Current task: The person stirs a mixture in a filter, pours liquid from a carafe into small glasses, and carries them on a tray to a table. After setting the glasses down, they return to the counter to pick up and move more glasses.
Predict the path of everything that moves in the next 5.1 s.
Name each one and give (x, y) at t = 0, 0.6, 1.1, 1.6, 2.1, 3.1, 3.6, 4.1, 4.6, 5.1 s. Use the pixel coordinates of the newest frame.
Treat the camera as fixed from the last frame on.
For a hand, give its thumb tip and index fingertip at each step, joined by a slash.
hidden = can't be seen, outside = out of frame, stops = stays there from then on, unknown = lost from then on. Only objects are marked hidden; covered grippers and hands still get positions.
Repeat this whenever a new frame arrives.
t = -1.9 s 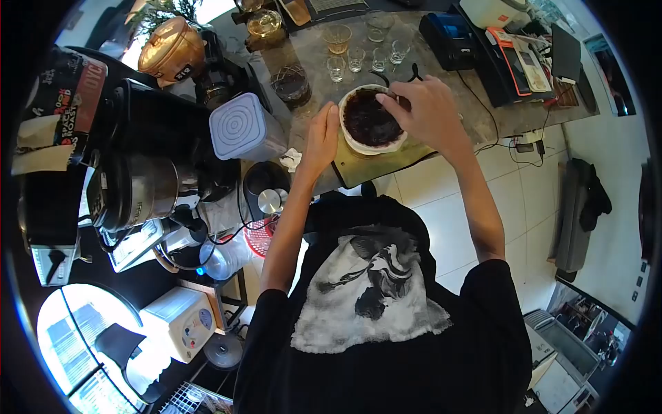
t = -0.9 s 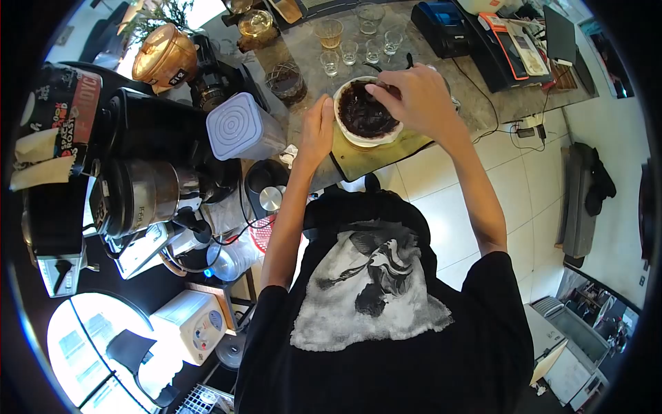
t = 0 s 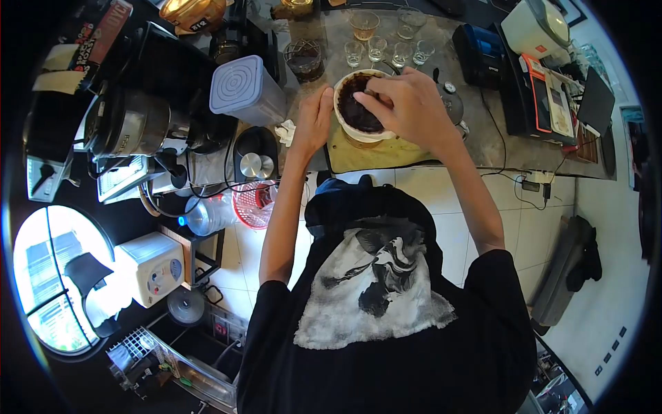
small metal stirring spoon: (365, 96) (368, 90) (365, 94) (371, 101) (372, 100) (369, 102) (374, 95) (381, 88) (381, 84) (389, 79)
right hand: (363, 99)/(378, 100) (366, 93)/(381, 93) (361, 97)/(379, 99) (369, 105)/(386, 112) (372, 98)/(386, 105) (364, 102)/(378, 109) (372, 95)/(386, 102) (376, 89)/(393, 96) (379, 87)/(396, 93) (387, 83)/(402, 91)

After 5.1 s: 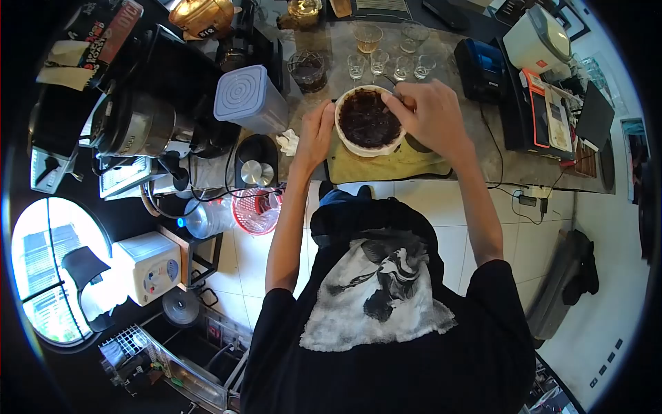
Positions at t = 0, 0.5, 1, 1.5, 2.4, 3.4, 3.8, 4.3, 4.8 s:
small metal stirring spoon: (389, 95) (382, 102) (385, 103) (385, 103) (372, 92) (368, 94) (376, 107) (377, 107) (372, 109)
left hand: (331, 106)/(333, 118) (334, 103)/(335, 114) (339, 98)/(338, 108) (338, 94)/(340, 106) (343, 96)/(345, 104) (338, 101)/(337, 116) (338, 105)/(339, 118) (336, 103)/(340, 117) (340, 98)/(340, 112)
right hand: (386, 100)/(401, 107) (380, 105)/(392, 110) (382, 103)/(395, 110) (381, 101)/(395, 112) (370, 95)/(381, 102) (365, 98)/(384, 104) (375, 110)/(388, 114) (374, 110)/(392, 116) (371, 111)/(385, 116)

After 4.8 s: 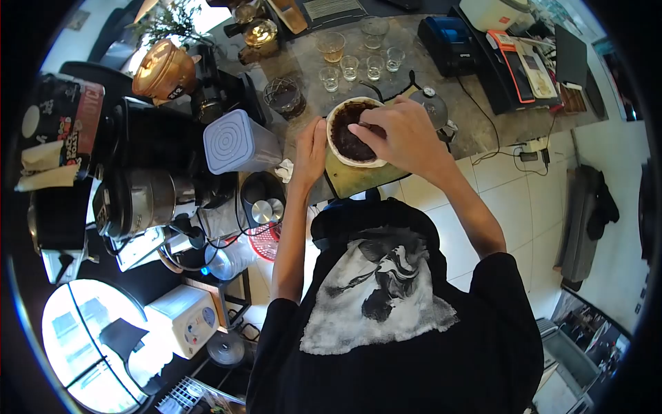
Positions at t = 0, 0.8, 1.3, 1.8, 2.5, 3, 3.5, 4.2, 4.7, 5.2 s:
small metal stirring spoon: (358, 125) (371, 115) (371, 118) (381, 116) (356, 119) (352, 120) (358, 117) (361, 101) (375, 104) (365, 104)
right hand: (358, 129)/(372, 128) (367, 115)/(382, 120) (368, 121)/(382, 126) (377, 120)/(391, 124) (352, 125)/(367, 123) (351, 125)/(373, 123) (355, 123)/(377, 121) (358, 106)/(372, 107) (370, 107)/(385, 114) (359, 106)/(377, 114)

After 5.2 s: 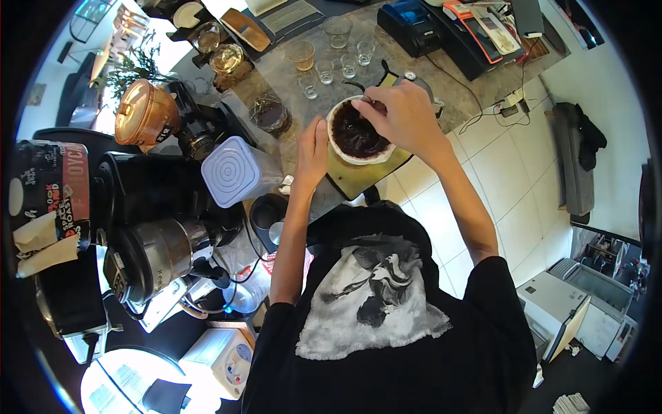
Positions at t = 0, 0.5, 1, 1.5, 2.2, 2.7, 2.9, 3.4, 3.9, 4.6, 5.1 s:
small metal stirring spoon: (361, 101) (352, 103) (358, 118) (353, 117) (360, 98) (361, 99) (374, 110) (371, 110) (369, 105) (363, 121) (364, 120)
left hand: (322, 121)/(325, 132) (322, 127)/(326, 135) (321, 132)/(327, 140) (321, 134)/(329, 145) (321, 131)/(327, 142) (322, 125)/(326, 136) (321, 124)/(325, 135) (323, 125)/(325, 134) (323, 131)/(328, 140) (320, 138)/(329, 145) (319, 137)/(329, 145)
right hand: (357, 104)/(374, 108) (349, 107)/(364, 109) (358, 123)/(370, 121) (352, 121)/(370, 117) (359, 103)/(376, 102) (361, 106)/(371, 105) (371, 113)/(381, 113) (367, 115)/(378, 116) (365, 108)/(375, 104) (362, 123)/(376, 115) (365, 126)/(376, 118)

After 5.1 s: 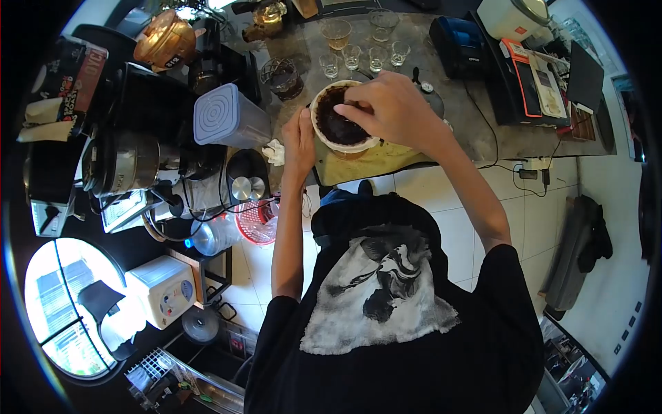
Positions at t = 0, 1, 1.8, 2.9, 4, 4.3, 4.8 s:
small metal stirring spoon: (344, 106) (347, 110) (350, 85) (350, 86) (353, 99) (340, 88) (342, 90)
left hand: (305, 109)/(314, 122) (312, 101)/(314, 113) (315, 99)/(318, 112) (310, 108)/(314, 119) (307, 111)/(314, 125) (310, 108)/(316, 119) (314, 105)/(317, 116)
right hand: (341, 110)/(359, 108) (347, 111)/(362, 111) (344, 88)/(360, 91) (345, 90)/(361, 90) (349, 103)/(372, 111) (336, 92)/(355, 96) (339, 94)/(353, 97)

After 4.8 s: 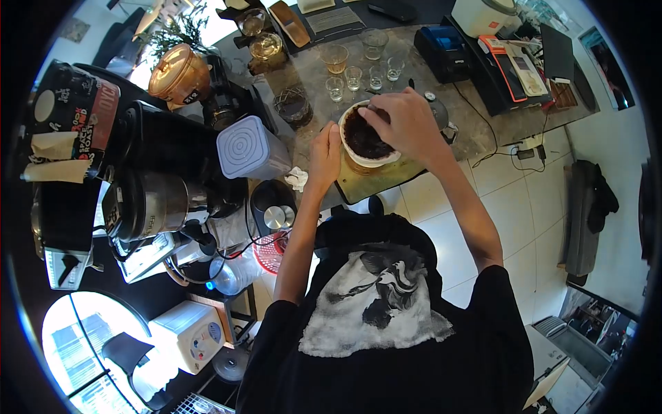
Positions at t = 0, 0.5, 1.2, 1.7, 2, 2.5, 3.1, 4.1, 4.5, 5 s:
small metal stirring spoon: (366, 109) (371, 108) (376, 128) (374, 124) (382, 114) (373, 113) (377, 119) (384, 115) (383, 109) (392, 107)
right hand: (364, 112)/(376, 113) (368, 111)/(381, 113) (373, 130)/(386, 132) (373, 126)/(382, 127) (380, 117)/(389, 116) (374, 117)/(380, 114) (376, 119)/(390, 116) (383, 115)/(392, 113) (381, 109)/(391, 108) (388, 109)/(402, 114)

